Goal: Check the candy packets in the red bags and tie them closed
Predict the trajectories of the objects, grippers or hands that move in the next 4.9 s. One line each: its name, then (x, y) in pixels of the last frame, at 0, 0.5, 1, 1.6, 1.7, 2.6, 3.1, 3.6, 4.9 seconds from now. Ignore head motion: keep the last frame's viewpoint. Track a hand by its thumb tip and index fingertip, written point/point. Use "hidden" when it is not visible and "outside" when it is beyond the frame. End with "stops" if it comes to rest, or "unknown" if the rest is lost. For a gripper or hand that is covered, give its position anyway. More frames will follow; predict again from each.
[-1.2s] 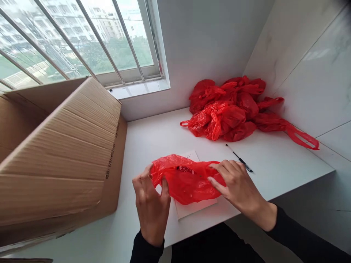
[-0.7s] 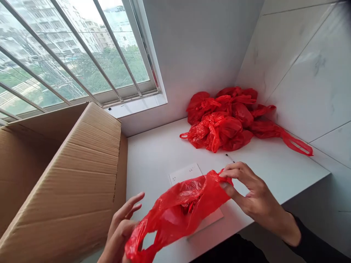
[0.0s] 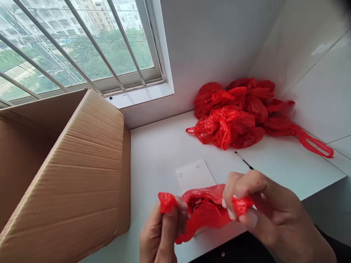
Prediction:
red plastic bag of candy packets: (202, 210) (208, 218) (203, 215) (205, 216) (203, 215) (202, 217) (201, 220) (199, 216) (205, 207)
right hand: (234, 211)/(237, 209) outside/(207, 262) (215, 221)/(208, 212) (209, 227)/(195, 195) (206, 220)/(195, 200) (209, 233)/(205, 213) (216, 235)/(210, 231) (205, 203)/(190, 190) (225, 176)/(220, 176)

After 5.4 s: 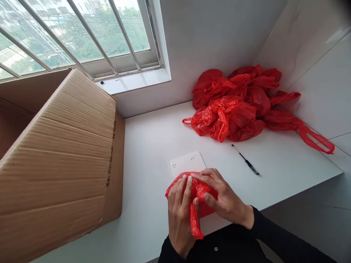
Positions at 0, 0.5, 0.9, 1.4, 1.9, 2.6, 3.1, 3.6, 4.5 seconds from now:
left hand: (194, 199)/(191, 179) (190, 193)/(188, 176) (192, 193)/(189, 174) (182, 202)/(172, 180) (193, 210)/(192, 193) (199, 224)/(200, 202) (199, 228)/(199, 204) (209, 227)/(206, 201) (183, 216)/(183, 227)
right hand: (203, 193)/(193, 174) (197, 191)/(190, 173) (196, 190)/(190, 172) (201, 193)/(196, 170) (205, 204)/(198, 198) (212, 214)/(204, 212) (211, 220)/(204, 222) (215, 224)/(214, 230) (213, 164)/(212, 165)

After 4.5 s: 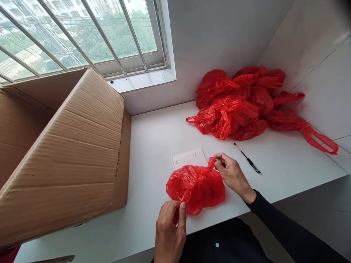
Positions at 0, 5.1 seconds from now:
right hand: (214, 160)/(213, 162) (216, 77)/(220, 70)

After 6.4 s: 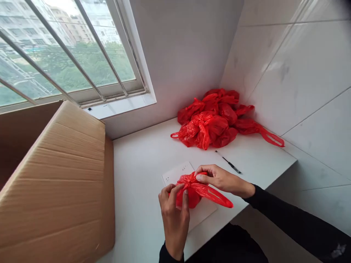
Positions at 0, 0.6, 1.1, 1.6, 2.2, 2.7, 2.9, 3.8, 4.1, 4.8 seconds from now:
red plastic bag of candy packets: (190, 191) (190, 192) (193, 193) (185, 191) (181, 198) (188, 192) (190, 199) (185, 205) stops
left hand: (185, 193)/(183, 185) (180, 193)/(181, 188) (184, 197)/(187, 188) (173, 200)/(169, 188) (154, 201)/(148, 196) (190, 211)/(193, 206) (189, 215)/(194, 216) (176, 210)/(177, 196) (176, 209)/(178, 206) (175, 210)/(176, 199)
right hand: (195, 178)/(195, 183) (203, 172)/(205, 180) (196, 184)/(190, 175) (203, 178)/(194, 169) (208, 176)/(204, 169) (209, 181)/(209, 182) (214, 197)/(210, 184) (195, 201)/(191, 201) (196, 198)/(195, 197) (192, 204)/(188, 200)

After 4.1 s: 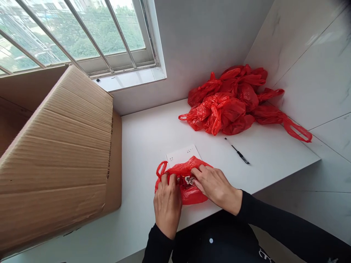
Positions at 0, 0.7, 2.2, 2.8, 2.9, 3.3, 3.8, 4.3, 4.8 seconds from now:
left hand: (176, 185)/(178, 182) (174, 185)/(176, 176) (182, 181)/(183, 178) (181, 194)/(185, 195) (182, 195)/(186, 196) (182, 188)/(183, 190) (172, 182)/(160, 174) (165, 174)/(167, 171) (155, 174)/(162, 172)
right hand: (197, 178)/(195, 177) (192, 182)/(188, 179) (199, 176)/(197, 177) (198, 180)/(194, 180) (200, 183)/(196, 183) (203, 187)/(202, 189) (202, 174)/(199, 164) (203, 162)/(202, 153) (202, 163)/(199, 159)

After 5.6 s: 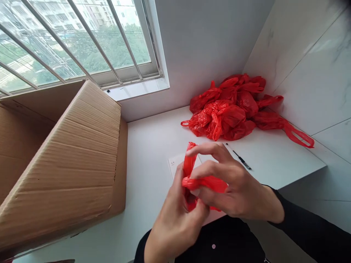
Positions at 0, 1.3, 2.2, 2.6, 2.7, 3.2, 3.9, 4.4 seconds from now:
red plastic bag of candy packets: (202, 190) (202, 192) (195, 177) (195, 175) (195, 175) (190, 181) stops
left hand: (208, 189)/(204, 172) (184, 184)/(190, 166) (164, 188)/(171, 190) (179, 177)/(178, 164) (180, 180)/(184, 168) (191, 182)/(190, 166) unknown
right hand: (198, 191)/(194, 186) (193, 173)/(191, 175) (212, 149)/(215, 157) (208, 153)/(198, 155) (212, 151)/(201, 151) (198, 176)/(191, 163) stops

